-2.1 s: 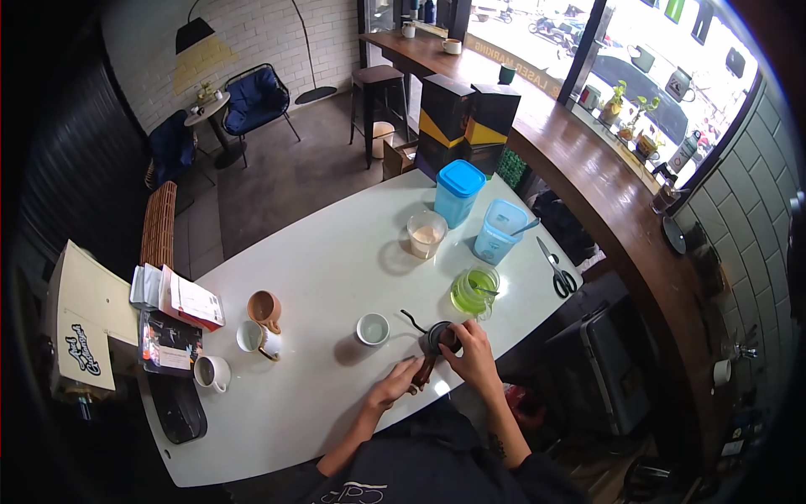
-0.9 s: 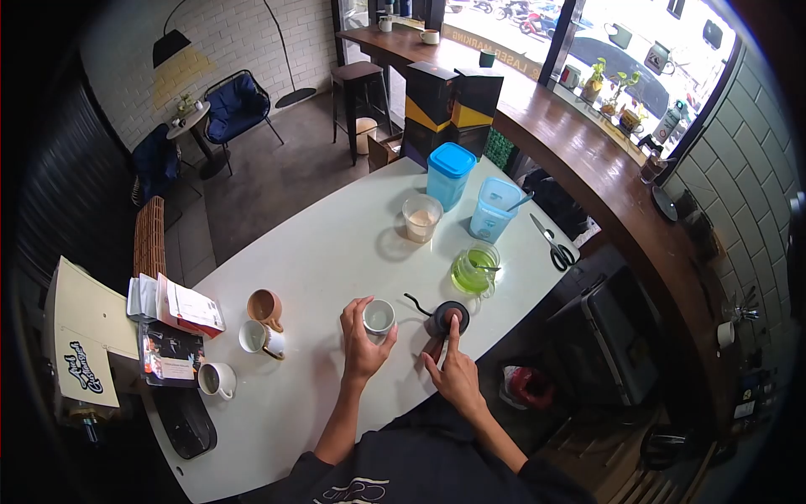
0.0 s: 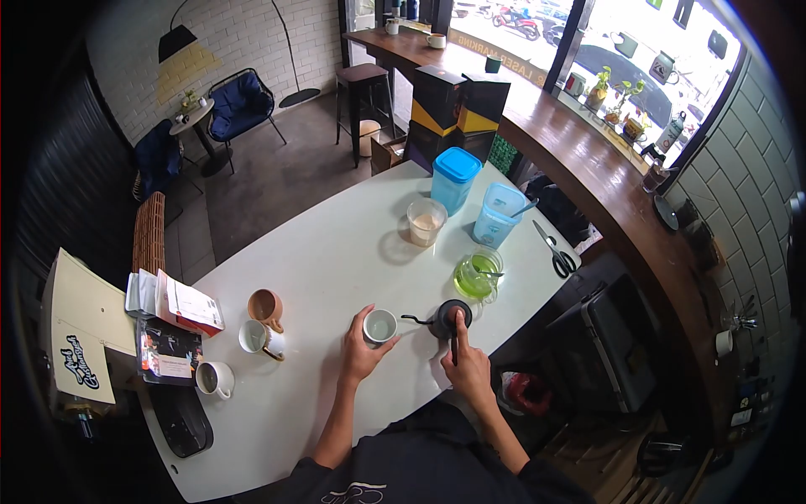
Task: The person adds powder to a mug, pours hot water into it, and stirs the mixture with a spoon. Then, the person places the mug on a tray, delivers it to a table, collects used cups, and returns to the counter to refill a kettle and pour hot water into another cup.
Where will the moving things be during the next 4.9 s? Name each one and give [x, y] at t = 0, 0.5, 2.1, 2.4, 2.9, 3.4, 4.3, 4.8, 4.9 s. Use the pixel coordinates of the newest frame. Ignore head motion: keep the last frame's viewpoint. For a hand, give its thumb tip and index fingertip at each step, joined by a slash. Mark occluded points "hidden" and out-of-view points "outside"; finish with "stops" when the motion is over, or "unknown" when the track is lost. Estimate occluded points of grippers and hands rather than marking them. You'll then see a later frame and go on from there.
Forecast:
pale blue cup with white interior: [379, 328] [380, 339] [388, 343] stops
left hand: [396, 338]/[371, 306] [399, 349]/[376, 323] [406, 352]/[394, 331] stops
right hand: [448, 356]/[466, 311] [449, 348]/[464, 309] [456, 336]/[450, 300] stops

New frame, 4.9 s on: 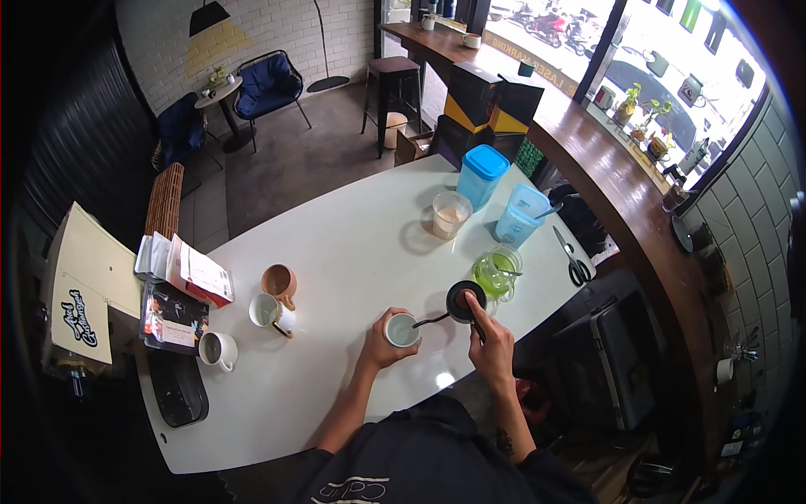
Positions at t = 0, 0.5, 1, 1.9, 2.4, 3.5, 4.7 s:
black gooseneck kettle with wooden handle: [465, 302] [465, 299] [470, 291] [467, 298] [467, 298] [467, 301] [484, 318]
pale blue cup with white interior: [401, 331] [401, 331] [402, 331] [401, 331] [402, 331] [401, 331] [398, 315]
right hand: [475, 331]/[471, 293] [477, 329]/[471, 289] [480, 318]/[479, 280] [475, 323]/[474, 286] [474, 323]/[476, 285] [475, 325]/[472, 290] [487, 341]/[504, 307]

